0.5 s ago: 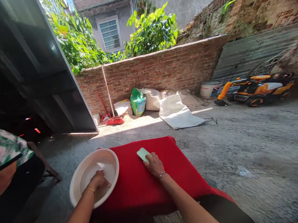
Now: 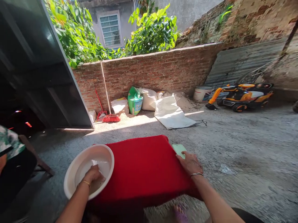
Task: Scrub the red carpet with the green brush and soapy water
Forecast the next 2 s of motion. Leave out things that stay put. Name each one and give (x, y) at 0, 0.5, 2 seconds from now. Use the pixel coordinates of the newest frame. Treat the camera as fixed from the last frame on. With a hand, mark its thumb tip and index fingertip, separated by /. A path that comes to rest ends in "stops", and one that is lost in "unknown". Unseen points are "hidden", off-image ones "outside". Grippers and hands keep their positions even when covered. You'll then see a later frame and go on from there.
light green scrub brush: (180, 151) (130, 186) (141, 193)
right hand: (177, 154)/(178, 154) (133, 200)/(129, 193) (145, 204)/(141, 197)

